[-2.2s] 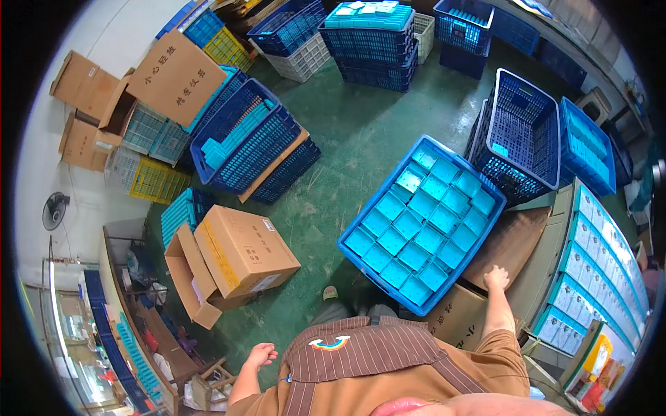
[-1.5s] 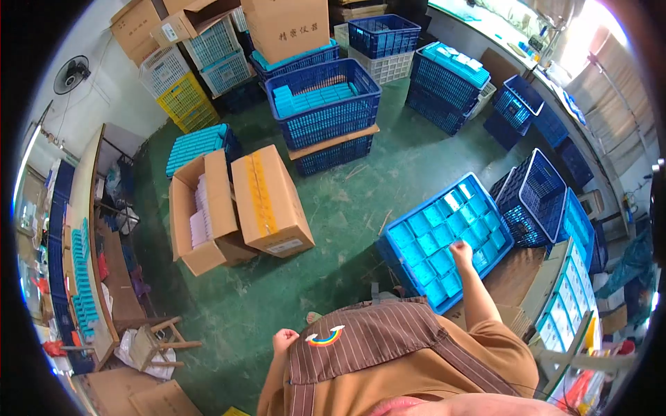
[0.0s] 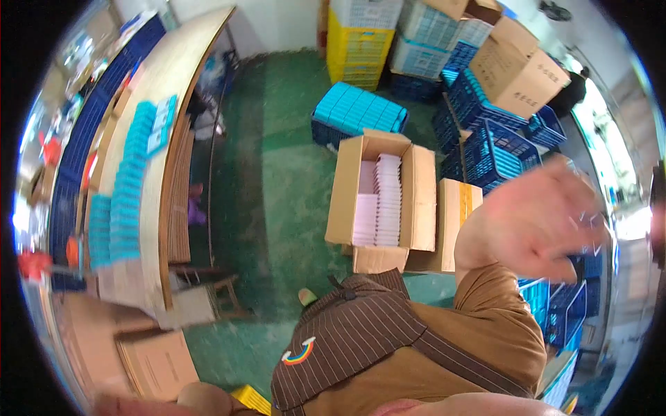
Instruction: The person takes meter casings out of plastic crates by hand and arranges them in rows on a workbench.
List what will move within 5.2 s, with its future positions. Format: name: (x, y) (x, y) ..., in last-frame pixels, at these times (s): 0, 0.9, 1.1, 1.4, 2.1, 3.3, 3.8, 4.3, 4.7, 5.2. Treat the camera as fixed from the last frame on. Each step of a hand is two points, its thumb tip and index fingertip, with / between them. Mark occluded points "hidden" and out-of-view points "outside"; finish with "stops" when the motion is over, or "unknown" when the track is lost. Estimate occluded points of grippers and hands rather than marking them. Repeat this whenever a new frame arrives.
right hand: (566, 299)/(595, 234) (347, 2)/(345, 3) outside outside outside outside outside (355, 51)/(359, 56) (310, 108)/(309, 114) (321, 121)/(321, 133)

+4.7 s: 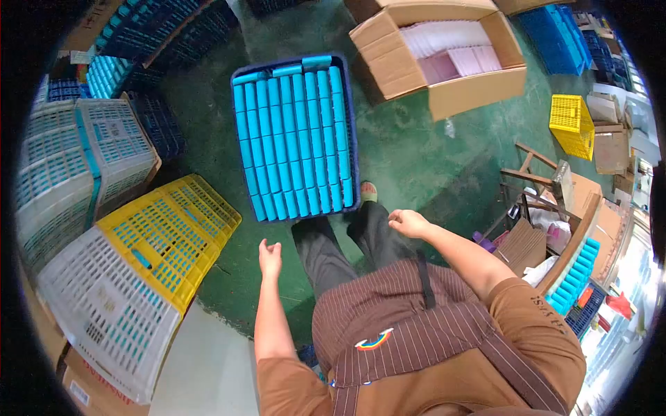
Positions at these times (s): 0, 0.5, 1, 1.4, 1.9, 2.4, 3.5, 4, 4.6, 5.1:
row of turquoise meter casings: (304, 201) (303, 198) (300, 196) (300, 197) (317, 210) (505, 321) (497, 378) (450, 306) stops
row of turquoise meter casings: (300, 175) (300, 175) (300, 175) (300, 175) (300, 175) (300, 175) (300, 175) (300, 175) (272, 216) (272, 213)
left hand: (277, 243)/(263, 238) (278, 205)/(260, 202) (278, 199)/(256, 197) (276, 205)/(254, 200) (270, 222)/(237, 212) (478, 329)/(487, 324) (480, 361)/(494, 353) (295, 288)/(287, 281) (242, 226)/(226, 223) (248, 220)/(229, 217)
right hand: (390, 222)/(391, 217) (341, 198)/(360, 185) (334, 193)/(353, 187) (335, 198)/(354, 188) (356, 219)/(384, 206) (503, 345)/(521, 341) (456, 386)/(457, 392) (439, 336)/(441, 332) (297, 206)/(313, 194) (298, 201)/(317, 194)

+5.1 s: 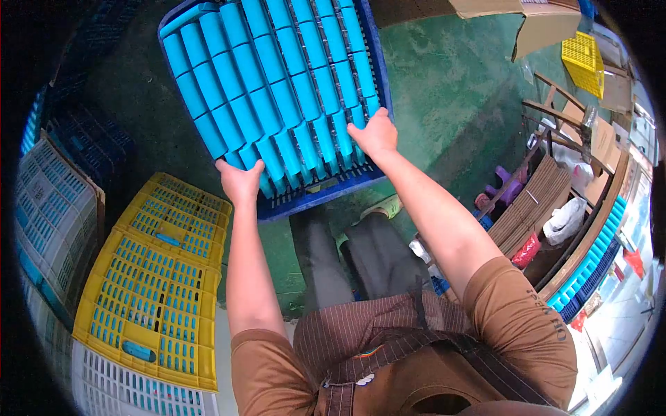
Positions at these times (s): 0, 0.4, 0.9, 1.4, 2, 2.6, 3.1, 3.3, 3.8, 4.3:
row of turquoise meter casings: (304, 146) (307, 146) (311, 154) (425, 216) (594, 321) (533, 333) (557, 290) (563, 285) stops
single turquoise meter casing: hidden hidden hidden hidden hidden (518, 363) (542, 326) (547, 320) stops
left hand: (260, 162)/(225, 159) (264, 164)/(228, 163) (270, 176)/(232, 176) (326, 307)/(246, 310) (611, 341)/(630, 332) (554, 337)/(567, 326) (578, 289)/(588, 278) (588, 283)/(599, 276) (582, 312)/(589, 302) (328, 367)/(322, 359)
right hand: (351, 126)/(381, 117) (357, 130)/(385, 115) (363, 147)/(391, 127) (511, 255)/(545, 222) (579, 354)/(576, 353) (523, 358)/(515, 364) (542, 334)/(541, 332) (543, 335)/(543, 329) (547, 357)/(548, 350) (567, 355)/(570, 342)

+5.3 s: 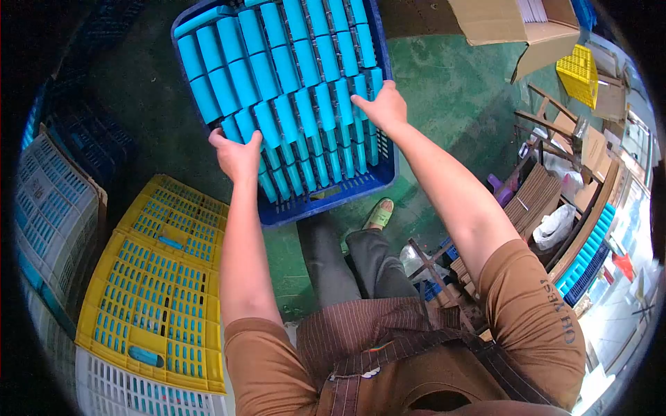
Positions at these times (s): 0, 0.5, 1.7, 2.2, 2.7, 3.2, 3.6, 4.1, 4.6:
row of turquoise meter casings: (302, 111) (300, 111) (382, 201) (534, 367) (479, 390) (443, 384) (463, 369) (505, 337) (511, 333)
left hand: (257, 132)/(218, 132) (259, 132)/(220, 132) (292, 225)/(223, 214) (512, 381)/(530, 401) (485, 389)/(503, 382) (453, 382)/(467, 369) (476, 358)/(490, 350) (521, 323)/(533, 313) (514, 360)/(524, 359)
right hand: (355, 99)/(385, 86) (352, 96)/(384, 84) (434, 193)/(473, 168) (519, 354)/(535, 346) (455, 394)/(454, 396) (419, 388)/(415, 393) (445, 375)/(439, 383) (485, 353)/(484, 357) (479, 357)/(483, 359)

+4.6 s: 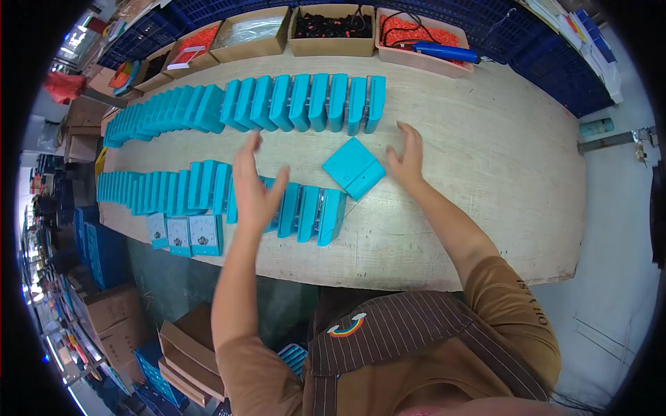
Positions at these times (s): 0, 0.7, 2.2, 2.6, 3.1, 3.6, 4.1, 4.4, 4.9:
row of turquoise meter casings: (229, 369) (229, 369) (278, 379) (281, 374) (282, 372) (283, 375) (271, 395) (233, 378) (289, 307)
single turquoise meter casing: (354, 167) (374, 191) hidden hidden hidden hidden hidden (338, 300) (338, 300)
left hand: (282, 167)/(257, 133) (337, 395)/(329, 399) (296, 383)/(300, 388) (292, 382)/(298, 387) (292, 380)/(297, 386) (294, 383)/(299, 389) (284, 406)/(286, 415) (246, 397)/(244, 410) (258, 350)/(215, 355)
right hand: (388, 150)/(402, 121) (368, 224)/(370, 174) (263, 371)/(257, 367) (267, 368)/(258, 362) (270, 365)/(260, 358) (272, 366)/(263, 361) (260, 384)/(248, 379) (229, 361)/(216, 351) (375, 300)/(411, 280)

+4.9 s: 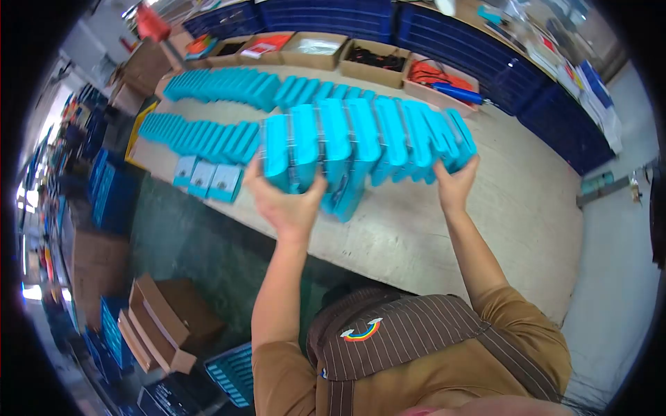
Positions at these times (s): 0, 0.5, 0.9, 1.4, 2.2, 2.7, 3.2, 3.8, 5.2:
row of turquoise meter casings: (366, 140) (467, 172) (455, 180) (455, 180) (455, 180) (455, 180) (455, 180) (455, 180) hidden
row of turquoise meter casings: (213, 365) (213, 365) (213, 365) (213, 365) (213, 365) (213, 365) (213, 365) (213, 365) (216, 387)
left hand: (318, 170)/(262, 154) (447, 164)/(426, 136) (418, 204)/(403, 171) (406, 295)/(414, 271) (411, 298)/(412, 274) (410, 300)/(416, 278) (366, 351)/(350, 341) (327, 407)/(326, 405) (227, 403)/(231, 411)
right hand: (435, 157)/(460, 146) (492, 200)/(512, 202) (474, 218)/(503, 209) (458, 286)/(475, 274) (468, 329)/(474, 321) (468, 313)/(471, 304) (435, 311)/(432, 304) (344, 362)/(339, 356) (201, 384)/(194, 377)

